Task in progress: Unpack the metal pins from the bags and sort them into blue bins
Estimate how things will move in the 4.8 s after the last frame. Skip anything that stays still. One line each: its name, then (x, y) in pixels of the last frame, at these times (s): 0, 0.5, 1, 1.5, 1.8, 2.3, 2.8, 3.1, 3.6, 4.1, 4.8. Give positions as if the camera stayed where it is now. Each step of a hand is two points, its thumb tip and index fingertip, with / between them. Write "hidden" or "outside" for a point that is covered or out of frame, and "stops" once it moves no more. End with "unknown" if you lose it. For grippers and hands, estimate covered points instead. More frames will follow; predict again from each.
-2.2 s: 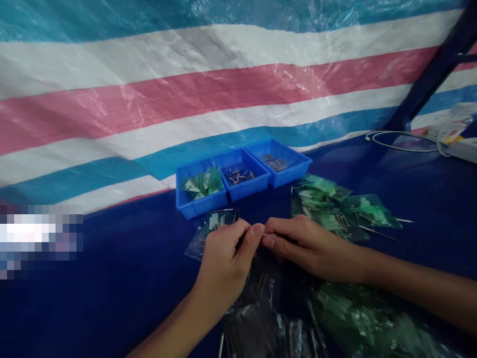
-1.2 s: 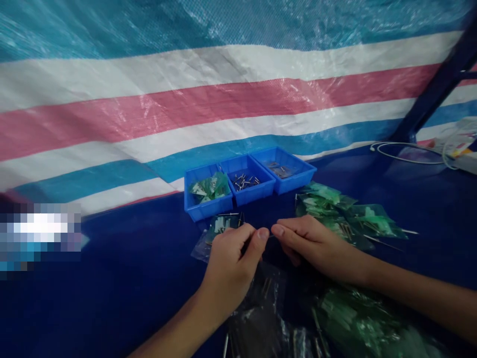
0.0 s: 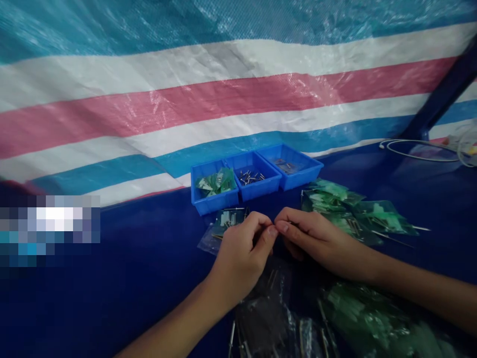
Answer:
left hand: (275, 229)/(274, 241) (273, 223)/(271, 251) (271, 219)/(265, 252) (271, 221)/(272, 242) (271, 221)/(271, 248) (276, 226)/(276, 237) (277, 224)/(272, 245) (279, 225)/(277, 242) (274, 221)/(275, 237) (270, 217)/(270, 245) (275, 220)/(273, 248)
right hand: (273, 225)/(284, 246) (274, 223)/(280, 241) (274, 229)/(287, 248) (278, 220)/(283, 239) (277, 221)/(291, 246) (278, 228)/(283, 234) (279, 229)/(282, 236) (279, 227)/(281, 234) (280, 226)/(282, 228) (277, 234)/(287, 249) (282, 229)/(287, 243)

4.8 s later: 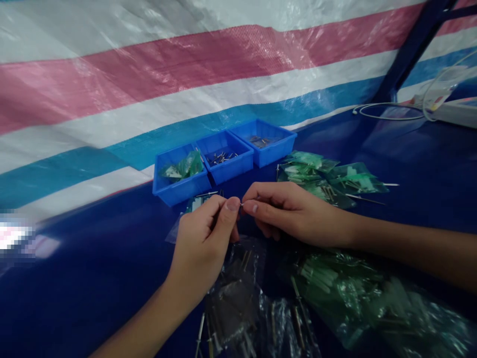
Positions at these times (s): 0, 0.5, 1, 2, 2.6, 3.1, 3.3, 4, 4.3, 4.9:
thin metal pin: (241, 204) (241, 200) (242, 198) (236, 191) (246, 146) hidden hidden hidden hidden hidden
small clear bag of pins: (233, 308) (233, 308) (233, 308) (233, 308) (233, 308) (233, 308) (228, 310) (235, 279) (232, 290) (229, 224)
left hand: (235, 199)/(236, 231) (235, 201)/(238, 226) (234, 202)/(240, 222) (224, 190)/(228, 217) (229, 199)/(232, 222) (220, 196)/(226, 217) (207, 191)/(214, 206) (214, 190)/(222, 204) (212, 189)/(219, 197) (195, 180)/(214, 186)
right hand: (241, 208)/(249, 223) (239, 198)/(247, 212) (240, 194)/(250, 216) (240, 184)/(249, 201) (245, 147)/(244, 148) (241, 216)/(246, 220) (235, 301)/(236, 259) (224, 234)/(235, 236) (239, 313)/(234, 270) (230, 222)/(233, 233)

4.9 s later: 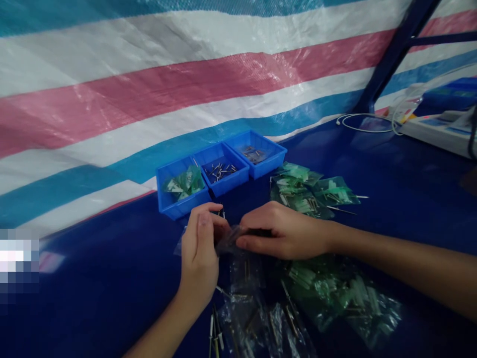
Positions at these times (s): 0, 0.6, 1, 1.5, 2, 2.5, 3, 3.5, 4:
small clear bag of pins: (233, 240) (239, 214) (239, 226) (240, 218) (244, 212) (233, 215) (235, 213) (234, 218) (236, 219)
left hand: (207, 211)/(222, 212) (228, 218)/(235, 229) (226, 218)/(232, 220) (232, 219)/(239, 213) (229, 221)/(232, 200) (230, 215)/(236, 218) (232, 219)/(236, 209) (228, 216)/(235, 213) (235, 224)/(245, 213)
right hand: (237, 245)/(239, 251) (237, 216)/(237, 222) (233, 233)/(245, 240) (237, 201)/(241, 221) (237, 195)/(256, 213) (236, 207)/(242, 220) (236, 199)/(248, 215) (237, 214)/(246, 227) (234, 208)/(242, 221)

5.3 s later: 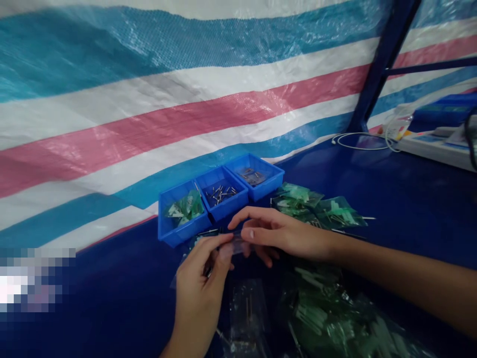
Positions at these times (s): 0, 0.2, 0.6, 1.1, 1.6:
small clear bag of pins: (236, 245) (233, 235) (232, 230) (236, 232) (234, 236)
left hand: (228, 245)/(235, 239) (223, 239)/(230, 238) (222, 243)/(219, 219) (233, 246)/(237, 233) (229, 244)/(235, 249)
right hand: (236, 239)/(228, 234) (239, 261)/(229, 239) (237, 227)/(249, 242) (239, 225)/(240, 234) (238, 235)/(239, 242)

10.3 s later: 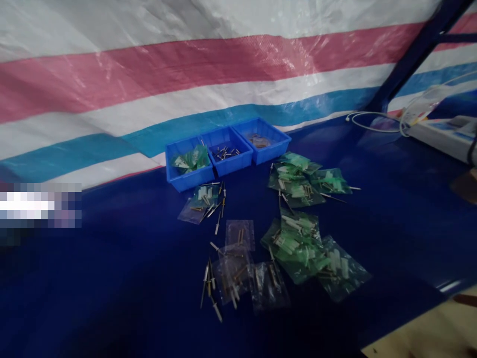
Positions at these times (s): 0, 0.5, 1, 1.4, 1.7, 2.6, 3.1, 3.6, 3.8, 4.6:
small green bag of pins: (207, 195) (207, 195) (207, 195) (207, 195) (207, 195) (207, 195) (207, 195) (219, 196) (219, 198) (221, 200)

